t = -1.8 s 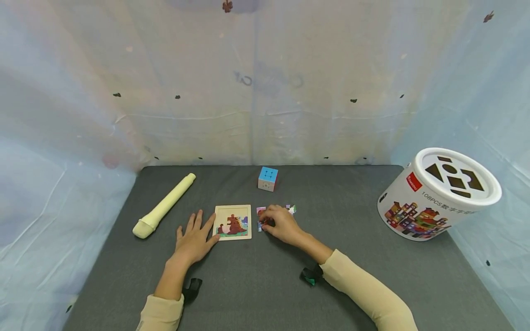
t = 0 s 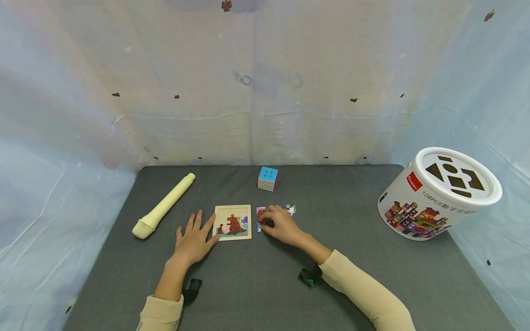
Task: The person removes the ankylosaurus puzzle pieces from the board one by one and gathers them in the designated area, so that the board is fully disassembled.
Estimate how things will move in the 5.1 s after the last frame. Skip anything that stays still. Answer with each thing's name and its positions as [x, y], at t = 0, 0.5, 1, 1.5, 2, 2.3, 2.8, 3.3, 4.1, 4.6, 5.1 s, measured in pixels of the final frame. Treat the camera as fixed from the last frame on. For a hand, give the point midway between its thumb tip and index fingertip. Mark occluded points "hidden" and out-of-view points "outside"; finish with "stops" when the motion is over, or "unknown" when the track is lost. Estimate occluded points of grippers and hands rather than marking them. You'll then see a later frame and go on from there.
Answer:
dark red puzzle piece: [233, 222] [233, 222] [233, 222] [232, 221] [232, 220] [233, 220] [232, 219] [233, 219] [234, 217] [235, 217] [252, 213]
right hand: [257, 226] [254, 223] [230, 219] [224, 220] [224, 222] [223, 222] [223, 223] [224, 222] [228, 219] [228, 216] [245, 212]

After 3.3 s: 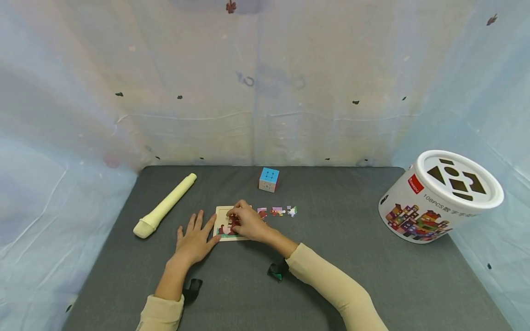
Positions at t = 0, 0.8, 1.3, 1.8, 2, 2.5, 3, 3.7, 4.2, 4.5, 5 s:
dark red puzzle piece: [234, 220] [235, 218] [236, 217] [253, 214] [265, 215] [280, 220] [280, 224] [280, 224] stops
right hand: [226, 223] [229, 219] [230, 217] [247, 213] [259, 214] [274, 219] [274, 223] [273, 224] stops

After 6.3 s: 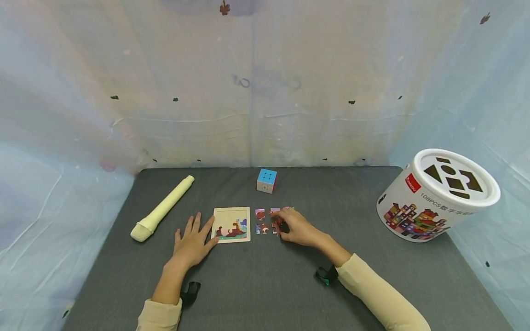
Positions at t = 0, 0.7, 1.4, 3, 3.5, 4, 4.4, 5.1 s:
right hand: [272, 227] [273, 228] [273, 228] [236, 222] [235, 223] stops

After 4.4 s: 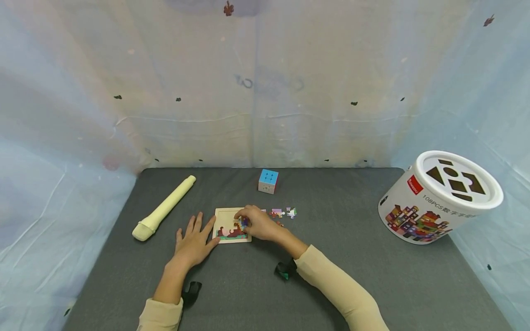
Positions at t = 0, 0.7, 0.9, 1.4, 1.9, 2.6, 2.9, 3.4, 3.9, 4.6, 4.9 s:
purple and blue puzzle piece: [244, 222] [245, 221] [246, 221] [247, 217] [283, 212] [296, 223] stops
right hand: [234, 225] [234, 225] [235, 224] [241, 217] [274, 211] [291, 224] [289, 227] stops

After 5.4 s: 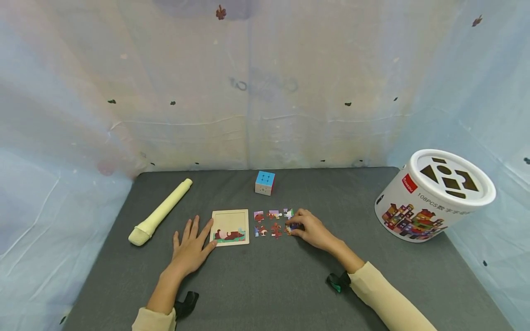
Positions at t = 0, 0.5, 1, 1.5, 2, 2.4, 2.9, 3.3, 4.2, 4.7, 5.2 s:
green and pink corner puzzle piece: [219, 235] [219, 235] [219, 235] [219, 235] [219, 236] [219, 236] [219, 235] [219, 235] [222, 234] [245, 242] [260, 249]
right hand: [283, 228] [235, 229] [212, 234] [212, 234] [212, 236] [212, 234] [214, 231] [214, 231] [220, 228] [240, 238] [256, 245]

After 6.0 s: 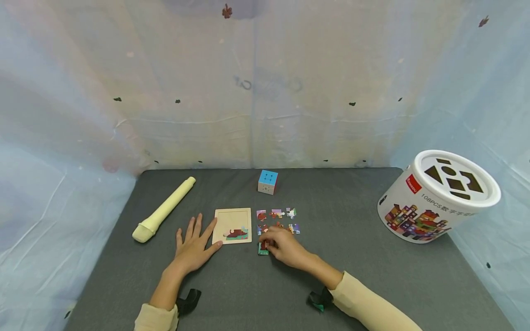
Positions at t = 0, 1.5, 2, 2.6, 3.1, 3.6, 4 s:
right hand: [258, 246] [258, 249] [258, 249] [252, 236] [228, 233] stops

